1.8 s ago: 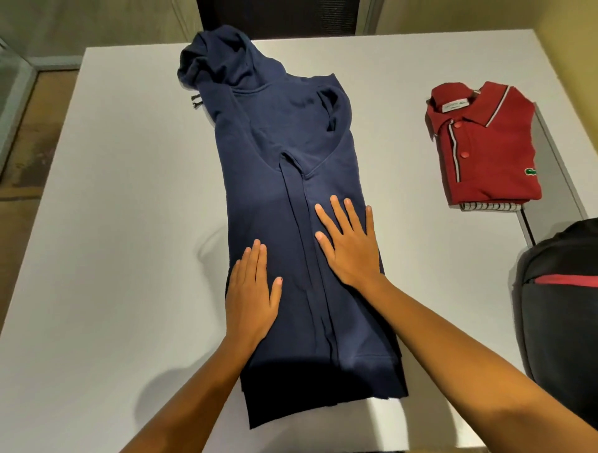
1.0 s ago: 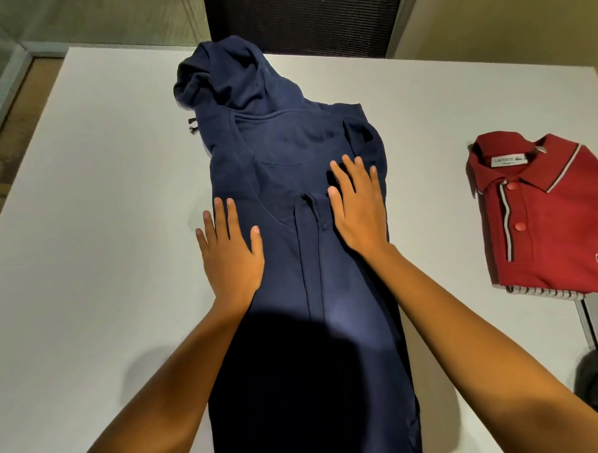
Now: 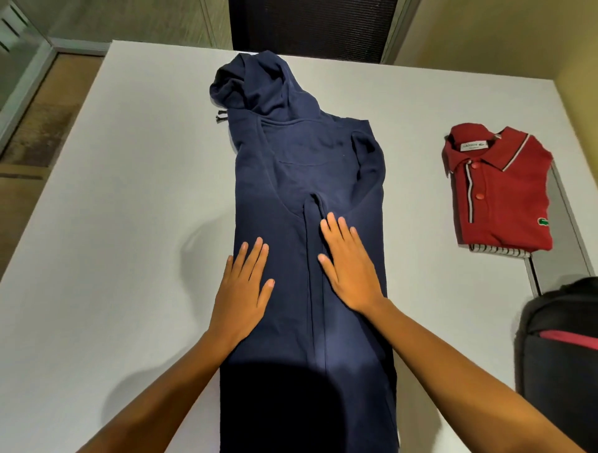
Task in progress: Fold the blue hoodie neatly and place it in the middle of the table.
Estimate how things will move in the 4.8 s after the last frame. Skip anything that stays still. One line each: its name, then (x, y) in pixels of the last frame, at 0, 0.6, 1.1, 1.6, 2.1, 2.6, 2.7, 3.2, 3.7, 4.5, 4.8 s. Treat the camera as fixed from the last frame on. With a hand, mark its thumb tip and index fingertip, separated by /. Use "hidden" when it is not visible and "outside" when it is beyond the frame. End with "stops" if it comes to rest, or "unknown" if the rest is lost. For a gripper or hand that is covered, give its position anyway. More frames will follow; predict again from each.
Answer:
navy blue hoodie: (308, 254) (308, 254) (307, 247) (307, 235) (308, 223) (311, 249) (311, 249) (312, 253) (314, 260) stops
left hand: (269, 278)/(262, 246) (214, 400)/(239, 367) (223, 402)/(248, 378) (208, 351)/(221, 367) (222, 335)/(223, 342) (239, 309)/(231, 308) (238, 303)/(240, 307) (245, 294)/(221, 286) (281, 310)/(261, 277) (288, 250)/(268, 224) (285, 248)/(264, 220)
right hand: (322, 253)/(328, 222) (390, 389)/(367, 363) (398, 397)/(380, 395) (408, 343)/(408, 361) (403, 327)/(399, 344) (385, 306)/(393, 301) (387, 297)/(390, 296) (385, 280)/(393, 269) (329, 313)/(337, 277) (323, 176)/(321, 163) (281, 102)/(285, 84)

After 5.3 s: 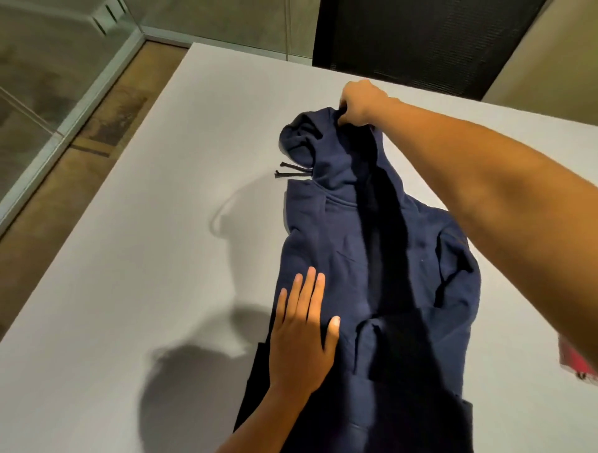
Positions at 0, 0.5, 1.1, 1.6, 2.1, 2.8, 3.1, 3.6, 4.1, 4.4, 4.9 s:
navy blue hoodie: (372, 313) (363, 324) (366, 333) (365, 345) (366, 348) (363, 342) (365, 342) (367, 339) (366, 340) (366, 342) (365, 351)
left hand: (334, 317)/(317, 276) (325, 312)/(312, 278) (323, 312)/(310, 276) (324, 313)/(311, 275) (324, 311)/(311, 276) (319, 312)/(310, 278) stops
right hand: (341, 119)/(350, 101) (402, 238)/(404, 234) (352, 245)/(352, 220) (390, 312)/(382, 288) (348, 259)/(358, 225) (344, 178)/(346, 175) (343, 194)/(347, 182) (354, 168)/(347, 159) (357, 244)/(340, 245) (361, 248)/(356, 254) (394, 306)/(383, 278)

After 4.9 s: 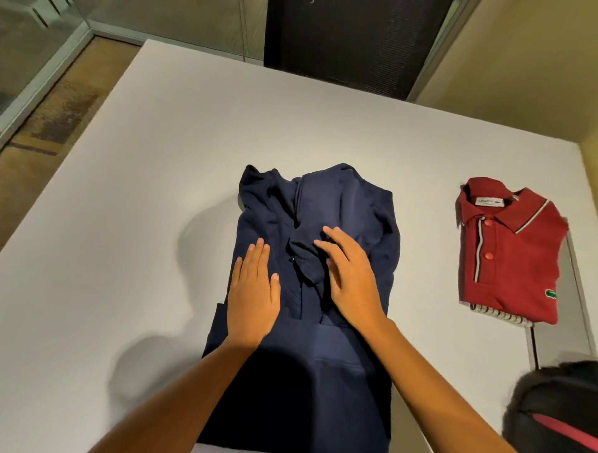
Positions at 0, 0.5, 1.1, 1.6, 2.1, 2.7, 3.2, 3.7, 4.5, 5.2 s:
navy blue hoodie: (310, 301) (310, 301) (308, 297) (307, 309) (307, 310) (310, 303) (308, 327) (308, 334) (308, 327) (309, 315)
left hand: (272, 272)/(263, 244) (281, 283)/(267, 249) (264, 282)/(265, 261) (230, 367)/(245, 347) (197, 410)/(216, 386) (204, 379)/(202, 365) (189, 432)/(211, 431) (271, 396)/(280, 357) (265, 386)/(275, 352) (260, 198)/(256, 203)
right hand: (332, 262)/(322, 239) (322, 281)/(323, 241) (306, 317)/(295, 285) (393, 407)/(366, 374) (381, 438)/(373, 408) (395, 419)/(377, 409) (412, 452)/(378, 447) (319, 347)/(313, 312) (314, 375)/(303, 344) (383, 241)/(397, 223)

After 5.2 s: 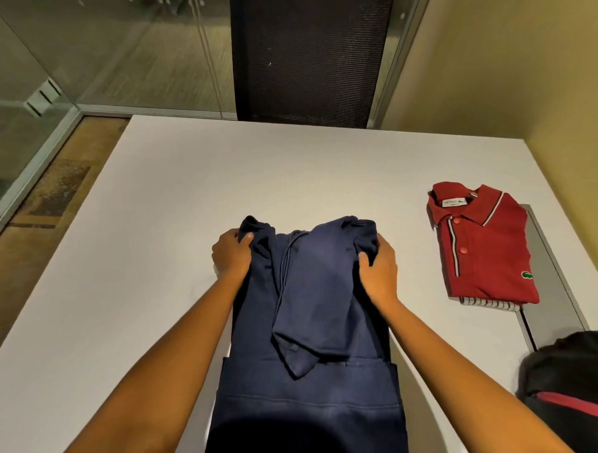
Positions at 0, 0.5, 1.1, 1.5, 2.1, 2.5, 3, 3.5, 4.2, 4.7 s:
navy blue hoodie: (311, 336) (312, 321) (310, 329) (310, 329) (310, 329) (310, 329) (313, 330) (327, 311) (320, 296) (318, 297)
left hand: (247, 234)/(245, 239) (263, 218)/(251, 215) (261, 240)/(255, 220) (258, 292)/(256, 265) (229, 372)/(249, 350) (209, 412)/(232, 381) (218, 421)/(234, 393) (227, 307)/(231, 336) (262, 253)/(242, 251) (275, 247)/(257, 261)
right hand: (363, 253)/(372, 235) (349, 237)/(361, 222) (279, 240)/(284, 220) (293, 321)/(283, 289) (371, 377)/(343, 353) outside/(372, 436) (398, 449)/(392, 433) (438, 302)/(428, 295) (373, 254)/(390, 250) (359, 250)/(377, 267)

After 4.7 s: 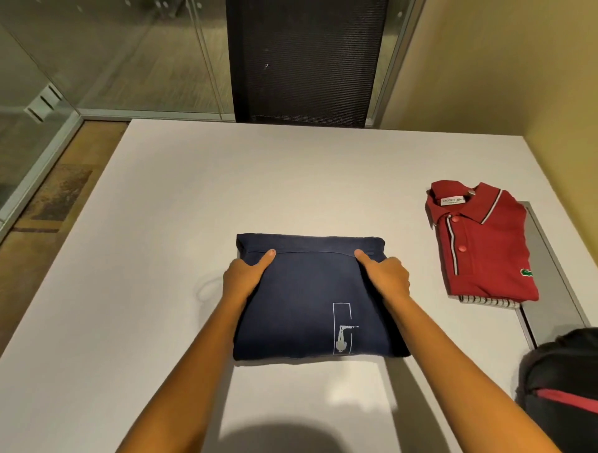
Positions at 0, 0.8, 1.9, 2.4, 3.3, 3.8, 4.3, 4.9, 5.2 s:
navy blue hoodie: (318, 297) (317, 321) (318, 326) (326, 337) (330, 346) (330, 346) (323, 345) (329, 349) (329, 349)
left hand: (273, 248)/(256, 263) (225, 370)/(253, 360) (277, 382)/(303, 340) (279, 393)/(287, 340) (295, 316)/(294, 285) (292, 329)/(272, 293) (236, 329)/(240, 340) (306, 339)/(297, 300) (313, 356)/(307, 317)
right hand: (358, 250)/(376, 267) (416, 378)/(395, 351) (341, 377)/(324, 331) (344, 383)/(321, 369) (304, 358)/(303, 311) (375, 332)/(393, 301) (400, 322)/(396, 331) (350, 331)/(357, 294) (337, 356)/(336, 315)

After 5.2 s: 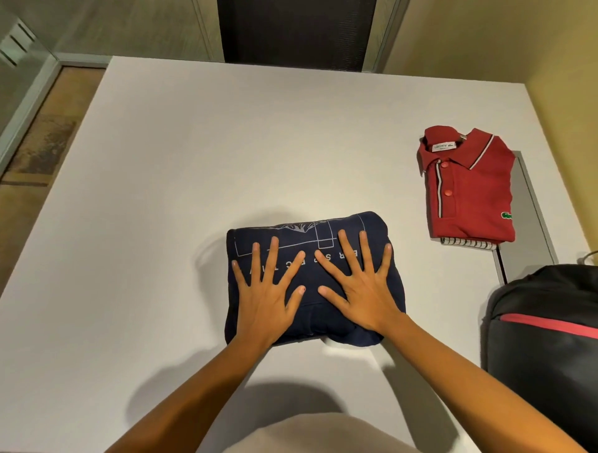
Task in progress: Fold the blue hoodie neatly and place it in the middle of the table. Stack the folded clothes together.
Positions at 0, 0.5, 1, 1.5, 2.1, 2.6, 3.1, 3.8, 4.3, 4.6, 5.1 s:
folded red polo and striped shirt: (468, 187) (468, 187) (468, 187) (469, 188) (468, 191) (459, 195) (337, 114) (319, 237) (318, 233) stops
left hand: (300, 286)/(294, 252) (299, 266)/(289, 231) (305, 255)/(301, 223) (305, 231)/(304, 200) (306, 231)/(302, 203) (308, 230)/(303, 199) (258, 184)/(239, 142) (311, 221)/(312, 188) (302, 212)/(291, 179) (283, 202)/(248, 186) (278, 197)/(243, 184)
right hand: (321, 286)/(322, 250) (326, 266)/(329, 231) (348, 238)/(345, 213) (431, 226)/(453, 191) (442, 232)/(446, 203) (464, 191)/(467, 174) (380, 149)/(356, 101) (350, 235)/(350, 206) (356, 214)/(388, 193) (364, 201)/(393, 212) (360, 195)/(389, 180)

